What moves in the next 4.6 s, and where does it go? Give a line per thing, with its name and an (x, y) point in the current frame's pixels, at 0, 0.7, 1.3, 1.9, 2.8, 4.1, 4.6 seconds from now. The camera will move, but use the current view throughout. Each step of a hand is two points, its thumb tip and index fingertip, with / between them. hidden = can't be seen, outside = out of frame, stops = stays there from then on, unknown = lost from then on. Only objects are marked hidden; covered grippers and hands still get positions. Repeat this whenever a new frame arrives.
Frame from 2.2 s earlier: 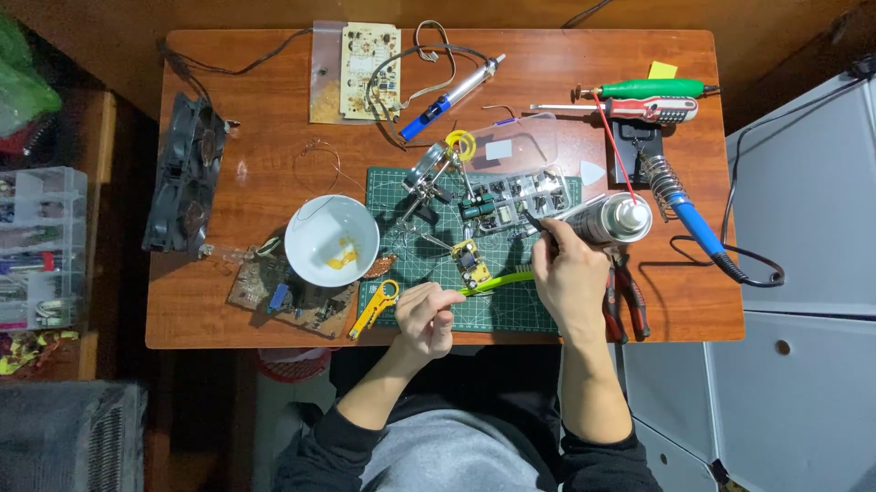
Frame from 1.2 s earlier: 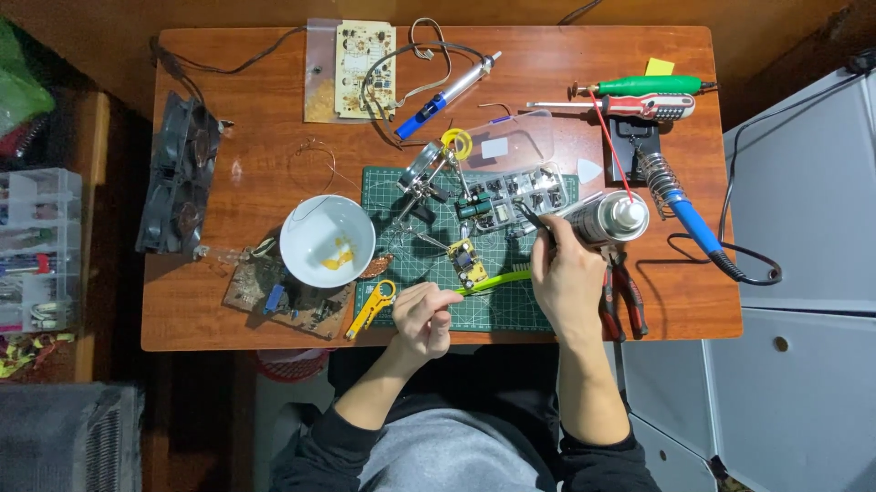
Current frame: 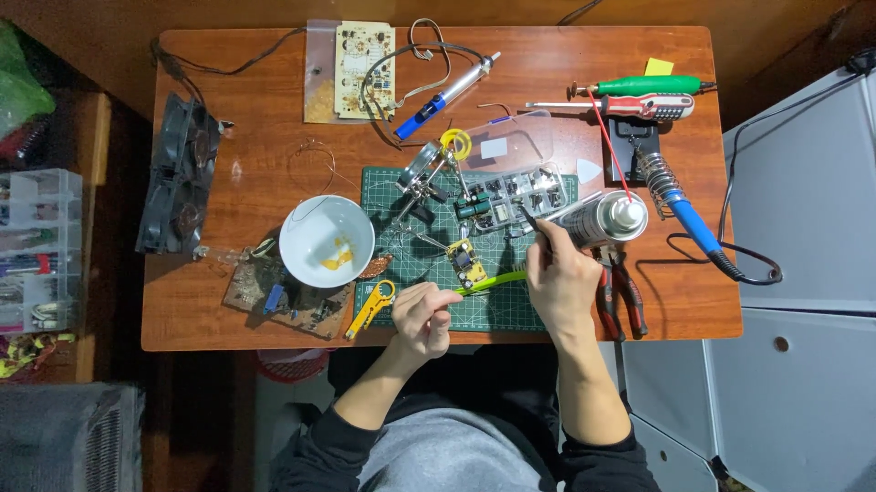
black tweezers: (532, 221) (542, 260) (528, 274) (514, 279) (504, 285) stops
left hand: (443, 321)/(466, 298) (453, 306)/(463, 295) (476, 286)/(474, 271) (470, 282)/(474, 278) (469, 279)/(468, 276) stops
right hand: (541, 239)/(536, 225) (562, 275)/(553, 261) (554, 288)/(542, 275) (541, 288)/(529, 276) (507, 300)/(487, 280) (508, 296)/(482, 291) (510, 294)/(489, 285)

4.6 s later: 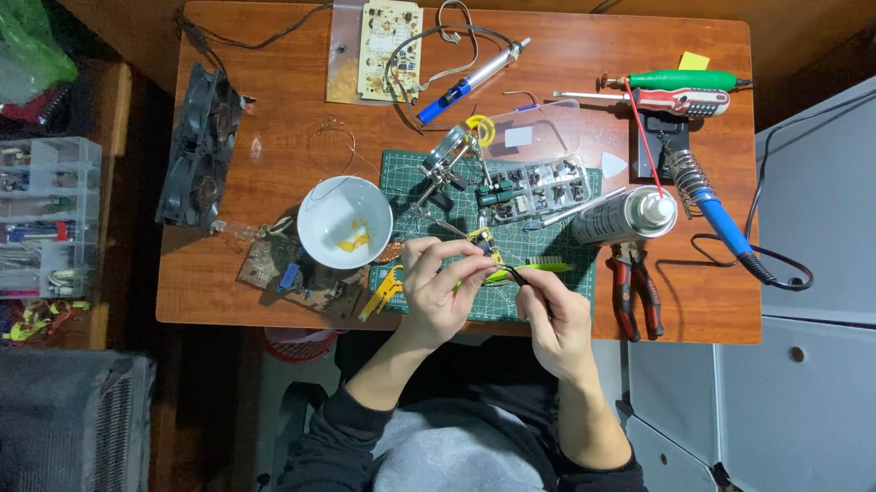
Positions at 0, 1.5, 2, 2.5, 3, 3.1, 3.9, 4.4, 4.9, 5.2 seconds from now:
left hand: (492, 263)/(492, 260) (494, 260)/(499, 258) (476, 266)/(472, 250) (481, 276)/(478, 253) (492, 277)/(484, 254) stops

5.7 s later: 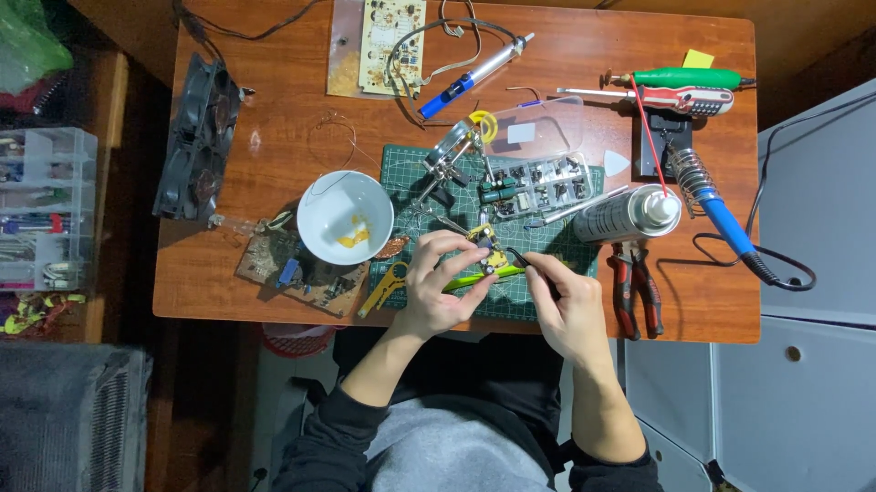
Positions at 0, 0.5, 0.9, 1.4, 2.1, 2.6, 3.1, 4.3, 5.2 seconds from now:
black tweezers: (524, 261) (522, 262) (526, 264) (526, 282) (519, 283) (529, 279) (561, 220) (539, 237) (553, 221)
left hand: (495, 272)/(488, 253) (495, 272)/(488, 253) (494, 273)/(487, 254) (502, 285)/(489, 269) (500, 274)/(499, 272) (513, 270)/(519, 265) (494, 280)/(492, 274) (491, 273)/(482, 263) (489, 270)/(483, 261)
right hand: (532, 270)/(519, 263) (533, 271)/(517, 263) (538, 273)/(522, 265) (537, 291)/(518, 281) (528, 291)/(510, 281) (537, 286)/(518, 274) (564, 236)/(563, 221) (539, 248)/(534, 236) (564, 236)/(558, 226)

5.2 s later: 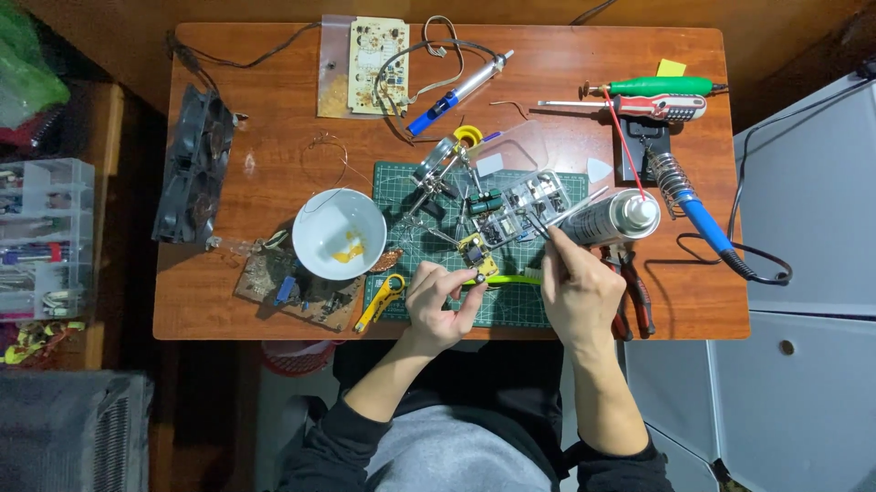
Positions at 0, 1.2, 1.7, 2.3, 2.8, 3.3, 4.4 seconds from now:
right hand: (552, 243)/(545, 234) (545, 223)/(543, 217) (547, 220)/(542, 221) (552, 232)/(546, 229) (553, 240)/(551, 234) stops

